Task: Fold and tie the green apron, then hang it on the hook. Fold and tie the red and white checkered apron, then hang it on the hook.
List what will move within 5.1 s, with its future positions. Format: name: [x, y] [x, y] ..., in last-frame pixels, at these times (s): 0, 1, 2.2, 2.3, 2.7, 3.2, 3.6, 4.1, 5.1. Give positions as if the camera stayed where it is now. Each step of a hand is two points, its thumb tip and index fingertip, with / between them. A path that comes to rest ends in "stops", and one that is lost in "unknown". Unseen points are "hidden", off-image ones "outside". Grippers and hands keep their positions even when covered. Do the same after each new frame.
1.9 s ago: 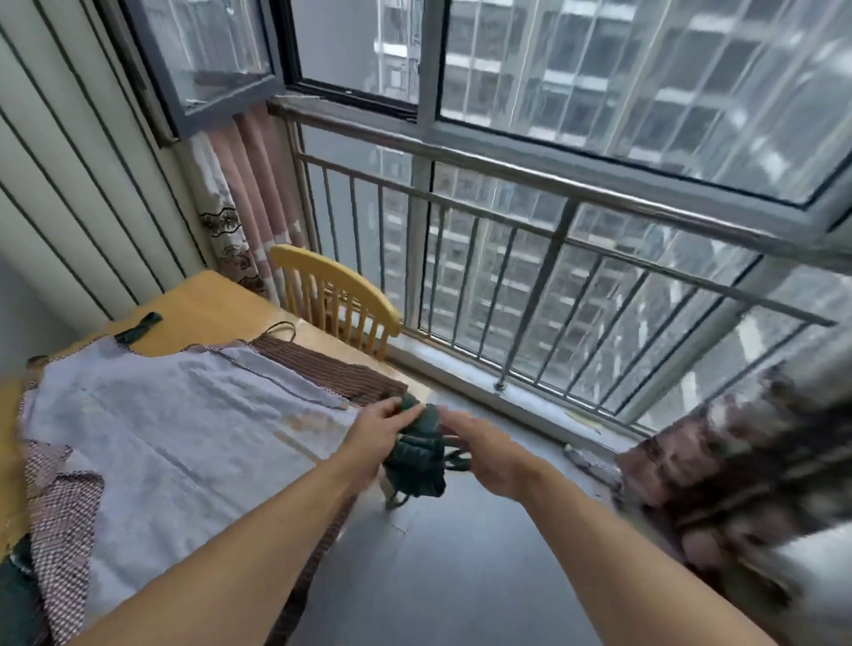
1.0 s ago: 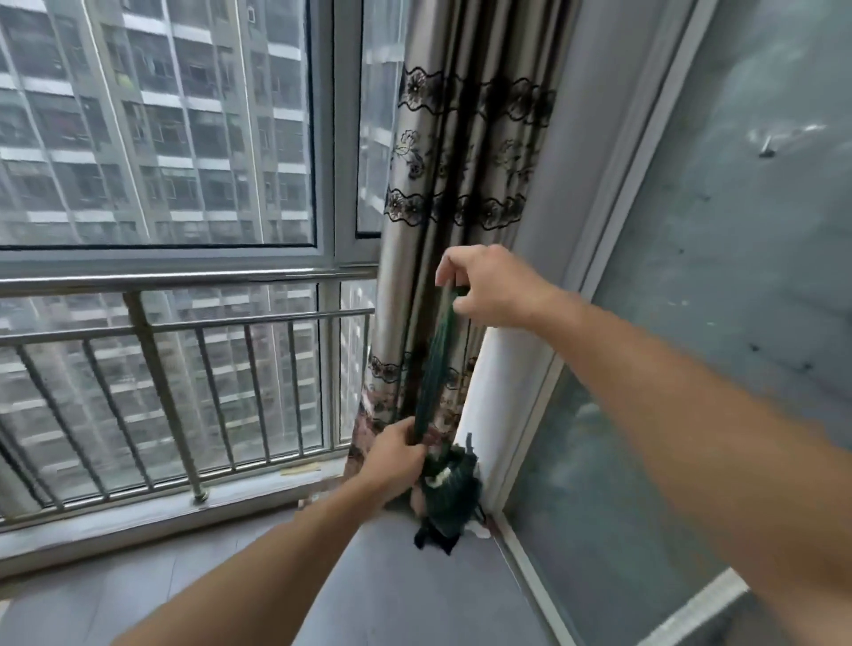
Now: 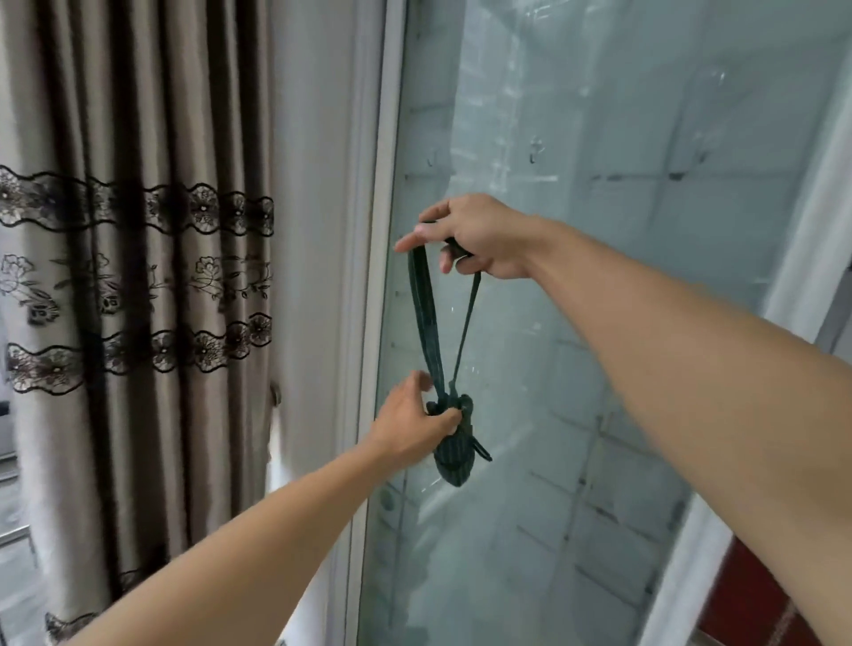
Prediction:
folded green striped apron: [454, 442] [452, 408] [442, 434] [442, 434] [442, 442] [443, 436] [443, 430] [435, 430] hidden
left hand: [468, 411]/[437, 388] [476, 397]/[439, 392] [445, 455]/[443, 424] [444, 451]/[421, 392] [443, 455]/[448, 436] [437, 455]/[441, 432] [433, 450]/[433, 433] [392, 460]/[398, 452] unknown
right hand: [428, 232]/[424, 228] [486, 236]/[476, 234] [442, 429]/[458, 418] [447, 428]/[461, 417] [430, 426]/[456, 419] [425, 413]/[458, 414] [440, 415]/[465, 424] [449, 394]/[469, 411] unknown

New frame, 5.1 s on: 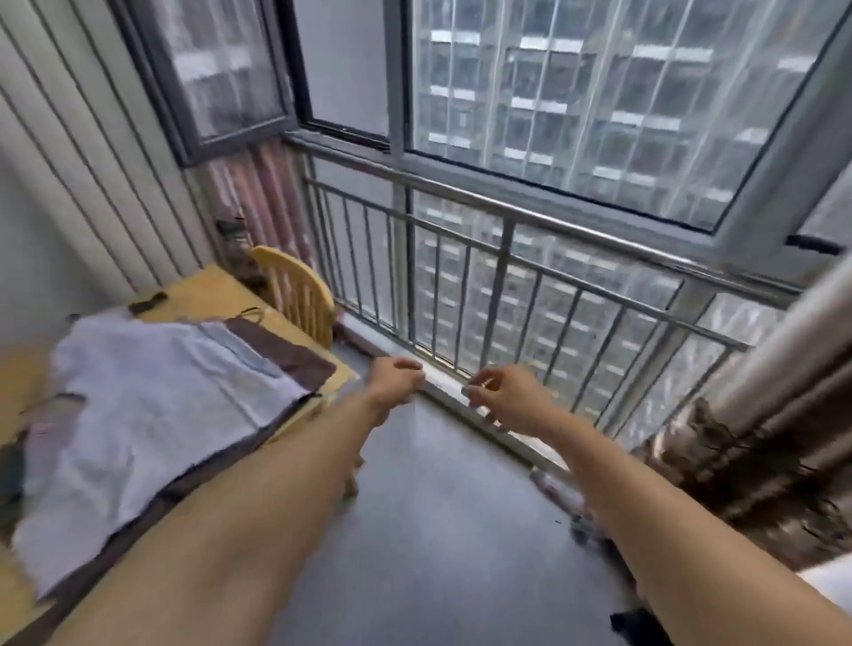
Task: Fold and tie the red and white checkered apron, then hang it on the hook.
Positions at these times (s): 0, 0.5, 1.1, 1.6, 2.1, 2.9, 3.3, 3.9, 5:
red and white checkered apron: [153, 413] [153, 413] [176, 399] [189, 393] [145, 406] [149, 427] [152, 419] [153, 421] [147, 427]
left hand: [422, 382]/[424, 378] [128, 440]/[130, 437] [121, 462]/[101, 456] [112, 439]/[77, 427] [88, 455]/[84, 451] [68, 441]/[57, 423] [39, 424]/[25, 419] [4, 429]/outside [53, 413]/[30, 442]
right hand: [464, 391]/[467, 398] [207, 395]/[216, 392] [270, 384]/[304, 372] [316, 346]/[325, 347] [146, 412]/[132, 408] [160, 443]/[163, 439] [156, 425]/[152, 429] [152, 433]/[147, 425] [204, 404]/[221, 388]

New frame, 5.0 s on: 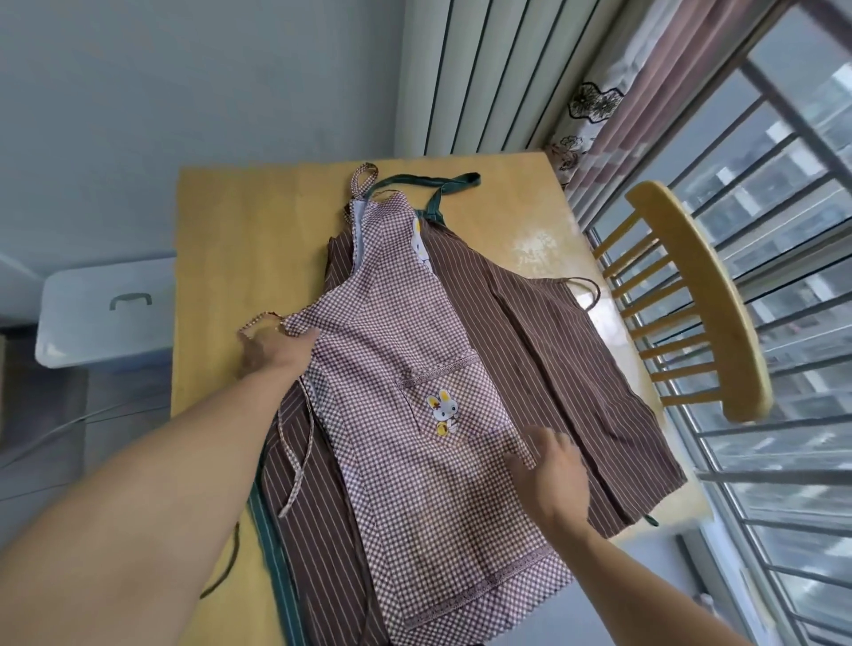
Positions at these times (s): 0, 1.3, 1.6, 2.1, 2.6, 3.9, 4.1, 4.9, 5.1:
red and white checkered apron: [415, 420] [424, 430] [434, 425] [435, 409] [450, 396] [441, 368] [448, 361] [437, 357] [444, 361]
left hand: [318, 329]/[283, 348] [357, 410]/[347, 418] [361, 395]/[355, 410] [356, 351]/[333, 349] [414, 299]/[407, 267] [385, 272]/[377, 281] [412, 249]/[405, 263] [401, 320]/[376, 299] [395, 317]/[391, 300]
right hand: [506, 451]/[527, 427] [561, 554]/[585, 528] [347, 566]/[403, 482] [457, 519]/[430, 502] [533, 486]/[520, 481] [517, 468]/[528, 471] [518, 468]/[531, 475] [521, 469]/[522, 469] [519, 475]/[532, 482]

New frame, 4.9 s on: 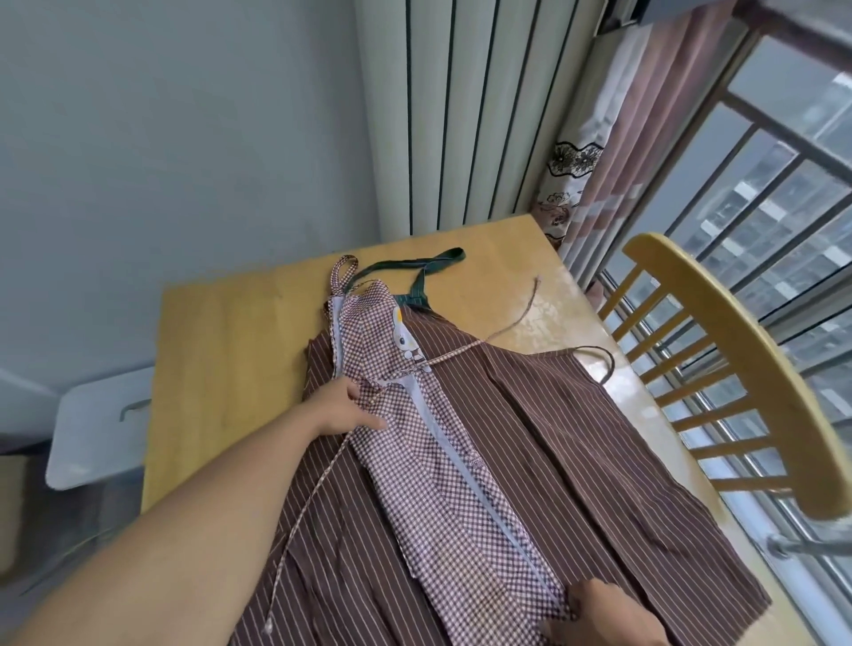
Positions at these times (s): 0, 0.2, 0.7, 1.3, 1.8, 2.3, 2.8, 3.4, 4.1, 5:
red and white checkered apron: [433, 466] [440, 472] [458, 498] [456, 502] [462, 514] [466, 546] [500, 633] outside [451, 521] [441, 495]
left hand: [387, 427]/[361, 403] [380, 424]/[376, 403] [527, 274]/[507, 290] [375, 390]/[363, 395] [431, 487]/[422, 486] [463, 578]/[437, 576] outside [390, 639]/[446, 630] [392, 430]/[391, 428] [381, 427]/[368, 412]
right hand: [550, 608]/[552, 606] [547, 618]/[564, 628] [538, 619]/[580, 621] outside outside outside outside [510, 624]/[500, 623] [455, 405]/[456, 408] [468, 500]/[452, 473]

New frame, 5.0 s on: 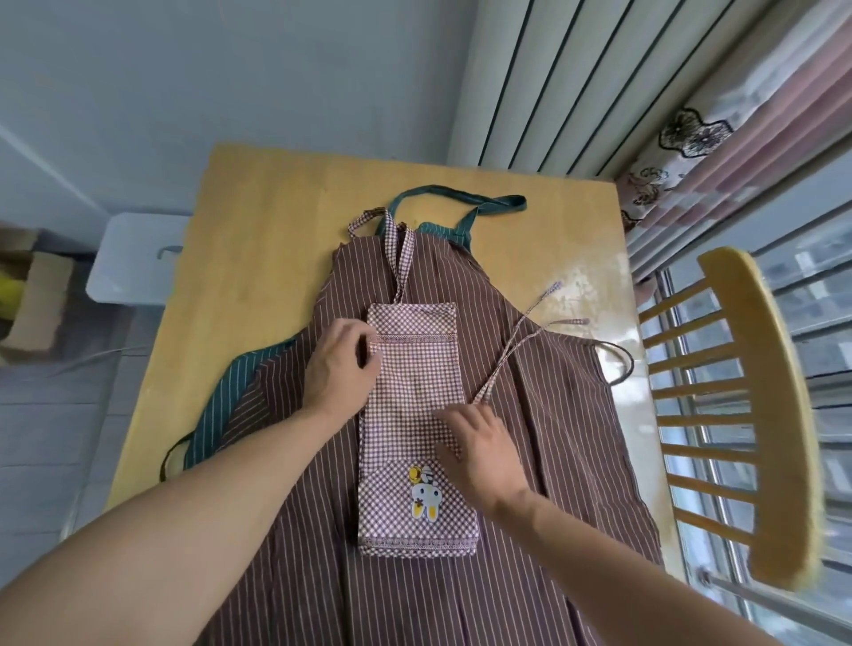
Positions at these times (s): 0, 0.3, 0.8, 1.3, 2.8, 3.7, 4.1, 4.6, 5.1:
red and white checkered apron: [415, 429] [413, 423] [409, 436] [391, 509] [399, 462] [391, 460] [393, 441] [393, 426] [386, 421]
left hand: [381, 349]/[374, 331] [414, 517]/[427, 467] [361, 540]/[401, 486] [372, 507]/[356, 535] [406, 501]/[403, 430] [369, 542]/[389, 475] [368, 454]/[365, 474] [362, 414]/[350, 430] [355, 408]/[337, 395]
right hand: [439, 442]/[433, 413] [416, 581]/[412, 534] [450, 526]/[433, 521] [440, 542]/[433, 530] [543, 555]/[554, 546] [440, 520]/[421, 468] [439, 480]/[435, 466] [435, 414]/[448, 430] [423, 395]/[443, 409]

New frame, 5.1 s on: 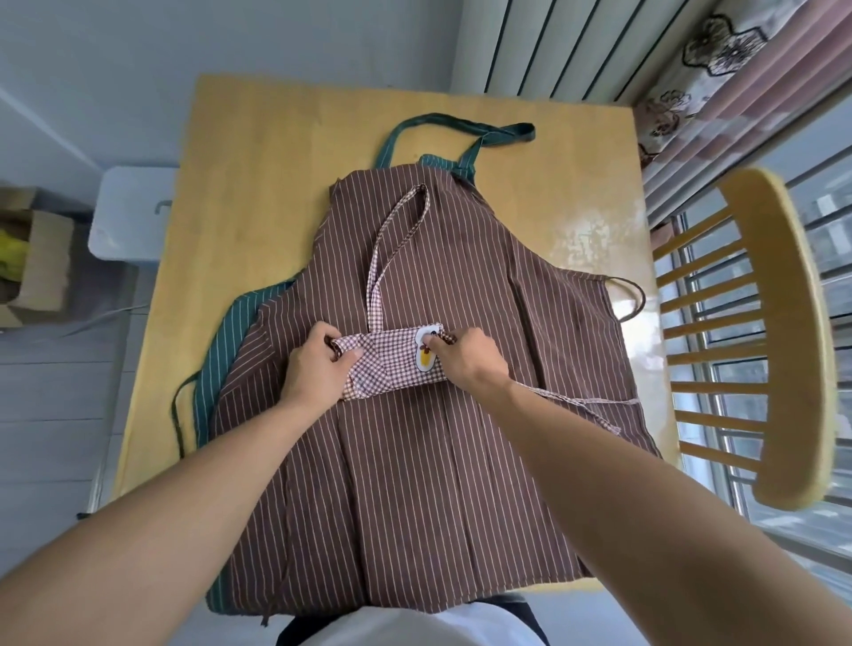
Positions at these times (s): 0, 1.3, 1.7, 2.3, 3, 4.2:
red and white checkered apron: [391, 361] [444, 312] [442, 426] [441, 416] [438, 427] [556, 463]
left hand: [359, 348]/[341, 336] [426, 336]/[427, 298] [402, 419]/[440, 413] [432, 412]/[395, 426] [434, 443]/[433, 410] [561, 458]/[562, 415]
right hand: [428, 334]/[448, 349] [467, 337]/[466, 330] [468, 441]/[455, 433] [450, 422]/[462, 420] [450, 438]/[468, 425] [617, 425]/[581, 427]

